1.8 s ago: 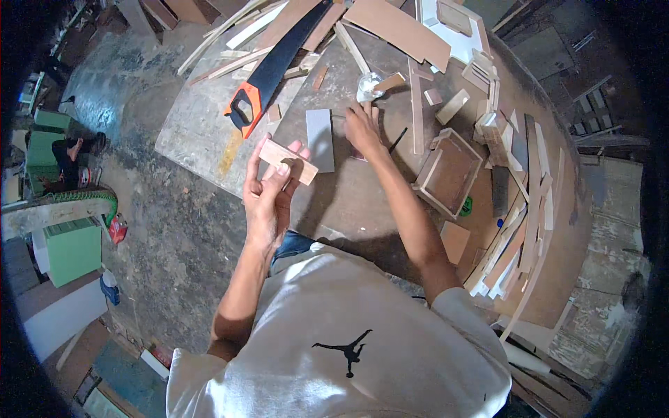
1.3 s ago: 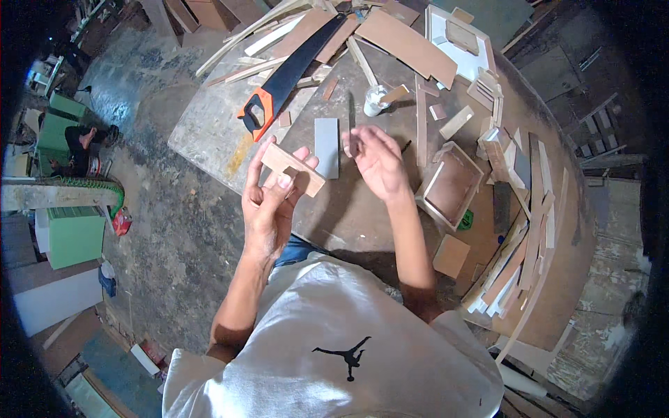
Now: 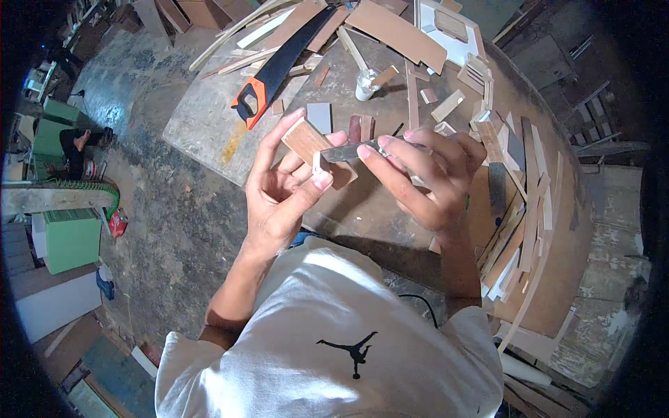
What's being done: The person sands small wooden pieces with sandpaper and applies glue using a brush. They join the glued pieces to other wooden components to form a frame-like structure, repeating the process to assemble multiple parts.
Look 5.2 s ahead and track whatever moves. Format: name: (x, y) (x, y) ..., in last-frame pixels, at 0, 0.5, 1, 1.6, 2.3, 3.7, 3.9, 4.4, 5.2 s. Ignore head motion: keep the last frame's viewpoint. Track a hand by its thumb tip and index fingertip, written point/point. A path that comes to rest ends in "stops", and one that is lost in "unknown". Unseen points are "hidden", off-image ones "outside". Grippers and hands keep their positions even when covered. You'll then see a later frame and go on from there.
small T-shaped wooden assembly: (318, 153) (310, 144) (350, 174) (356, 180) (336, 170) (312, 137) (317, 134) (319, 132) (342, 211)
flat metal blade: (358, 152) (367, 163) (378, 157) (377, 170) (373, 173) (350, 159) (340, 155) (331, 168) (342, 187)
left hand: (329, 176)/(299, 112) (325, 168)/(291, 105) (357, 210)/(357, 150) (362, 218)/(367, 162) (343, 206)/(339, 143) (306, 139)/(301, 110) (309, 134)/(303, 108) (317, 132)/(309, 106) (353, 240)/(372, 192)
right hand: (380, 173)/(370, 154) (390, 183)/(379, 167) (407, 156)/(389, 147) (406, 163)/(388, 166) (403, 181)/(390, 175) (365, 189)/(363, 168) (351, 189)/(350, 165) (353, 194)/(343, 173) (372, 202)/(361, 200)

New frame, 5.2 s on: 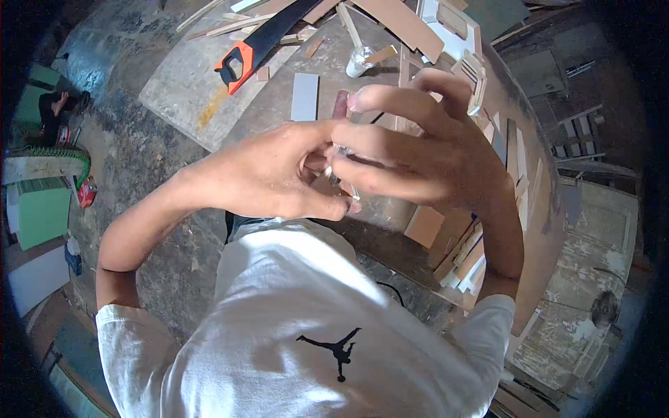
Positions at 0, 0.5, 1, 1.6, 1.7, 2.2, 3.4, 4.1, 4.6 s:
small T-shaped wooden assembly: (334, 180) (334, 188) (340, 182) (324, 148) (321, 147) (323, 141) (326, 142) (324, 142) (333, 152)
flat metal blade: (337, 153) (346, 141) (377, 154) (362, 173) (352, 169) (352, 165) (352, 165) (349, 167) (360, 162)
left hand: (344, 213)/(368, 162) (347, 220)/(360, 178) (342, 218)/(370, 172) (331, 184)/(313, 111) (331, 183)/(309, 111) (330, 174)/(309, 104) (333, 179)/(310, 102) (327, 175)/(304, 98) (342, 198)/(333, 120)
right hand: (368, 173)/(358, 169) (367, 186)/(355, 178) (402, 176)/(379, 168) (372, 200)/(373, 173) (366, 201)/(366, 173) (353, 192)/(354, 172) (376, 194)/(358, 174) (371, 195)/(355, 180) (382, 177)/(367, 168)

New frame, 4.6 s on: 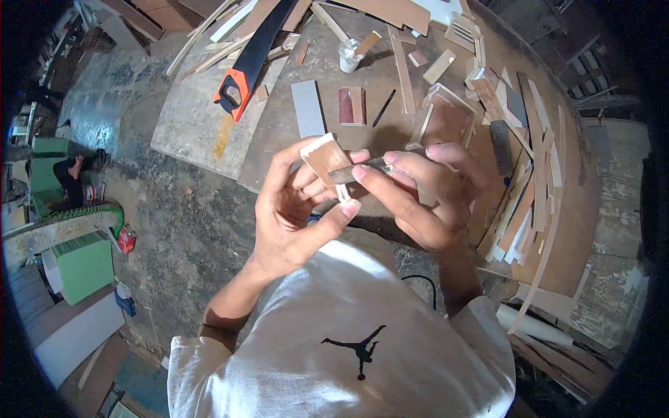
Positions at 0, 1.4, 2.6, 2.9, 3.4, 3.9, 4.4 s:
small T-shaped wooden assembly: (330, 167) (318, 132) (331, 134) (334, 128) (332, 125) (356, 139) (359, 149)
flat metal blade: (361, 169) (355, 141) (358, 149) (362, 148) (384, 144) (400, 144) (403, 143)
left hand: (350, 210)/(322, 136) (328, 156)/(290, 99) (346, 162)/(302, 99) (349, 157)/(303, 93) (351, 154)/(304, 93) (378, 179)/(350, 108) (383, 190)/(359, 118)
right hand: (388, 177)/(367, 175) (386, 166)/(373, 147) (389, 172)/(379, 157) (388, 173)/(379, 156) (397, 167)/(392, 151) (424, 160)/(412, 146) (442, 162)/(416, 141)

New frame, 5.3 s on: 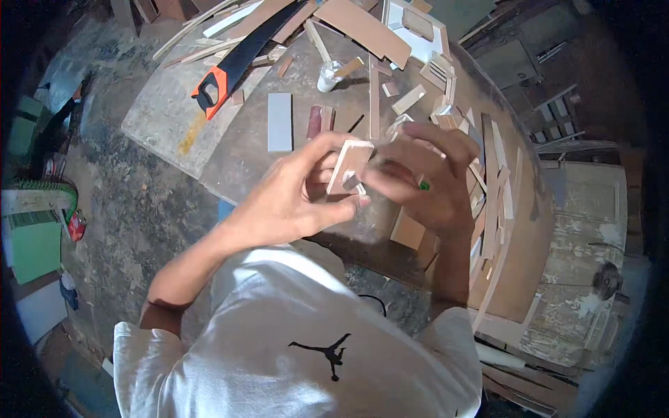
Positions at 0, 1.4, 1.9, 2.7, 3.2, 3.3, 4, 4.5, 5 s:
small T-shaped wooden assembly: (350, 168) (349, 179) (349, 180) (332, 160) (320, 143) (319, 142) (312, 138) (311, 133) (300, 118)
flat metal blade: (363, 176) (365, 174) (370, 163) (376, 161) (347, 172) (358, 171) (337, 169) (319, 160) (296, 163)
left hand: (357, 205)/(361, 150) (356, 220)/(368, 166) (351, 220)/(365, 166) (339, 198)/(338, 137) (332, 180)/(318, 112) (330, 177)/(317, 110) (319, 170)/(305, 108) (310, 154)/(287, 97) (291, 130)/(277, 86)
right hand: (393, 178)/(373, 173) (389, 176)/(366, 178) (392, 173)/(370, 174) (393, 178)/(382, 163) (371, 194)/(362, 173) (367, 196)/(362, 171) (363, 197)/(356, 171) (340, 195)/(338, 169) (319, 199)/(321, 171)

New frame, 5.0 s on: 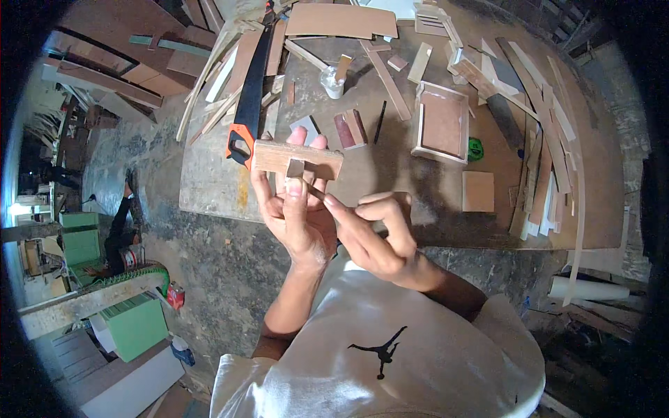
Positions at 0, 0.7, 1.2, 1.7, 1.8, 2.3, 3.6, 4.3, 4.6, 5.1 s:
small T-shaped wooden assembly: (297, 162) (292, 163) (297, 166) (304, 167) (308, 166) (317, 161) (362, 159) (418, 146) (442, 127) (429, 133)
flat metal blade: (321, 194) (342, 188) (348, 187) stops
left hand: (288, 182)/(266, 141) (283, 164)/(280, 150) (291, 168)/(286, 154) (299, 168)/(295, 157) (302, 167)/(298, 156) (303, 167)/(302, 149) (357, 166)/(343, 130) (381, 150)/(375, 122) (361, 165)/(359, 147) (374, 155)/(371, 141)
right hand: (354, 218)/(337, 199) (354, 187)/(352, 181) (359, 179)/(355, 174) (372, 175)/(366, 164) (369, 178)/(362, 166) (363, 171)/(356, 163) (395, 164)/(383, 158) (431, 155)/(417, 143) (446, 135)/(443, 131) (423, 139)/(432, 129)

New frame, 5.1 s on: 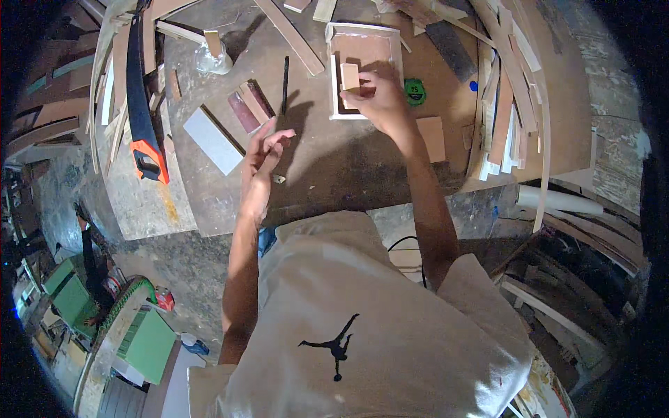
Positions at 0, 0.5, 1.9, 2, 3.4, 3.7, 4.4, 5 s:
left hand: (280, 144)/(275, 121) (275, 143)/(272, 121) (285, 129)/(286, 112) (286, 130)/(287, 113) (341, 123)/(343, 97) stops

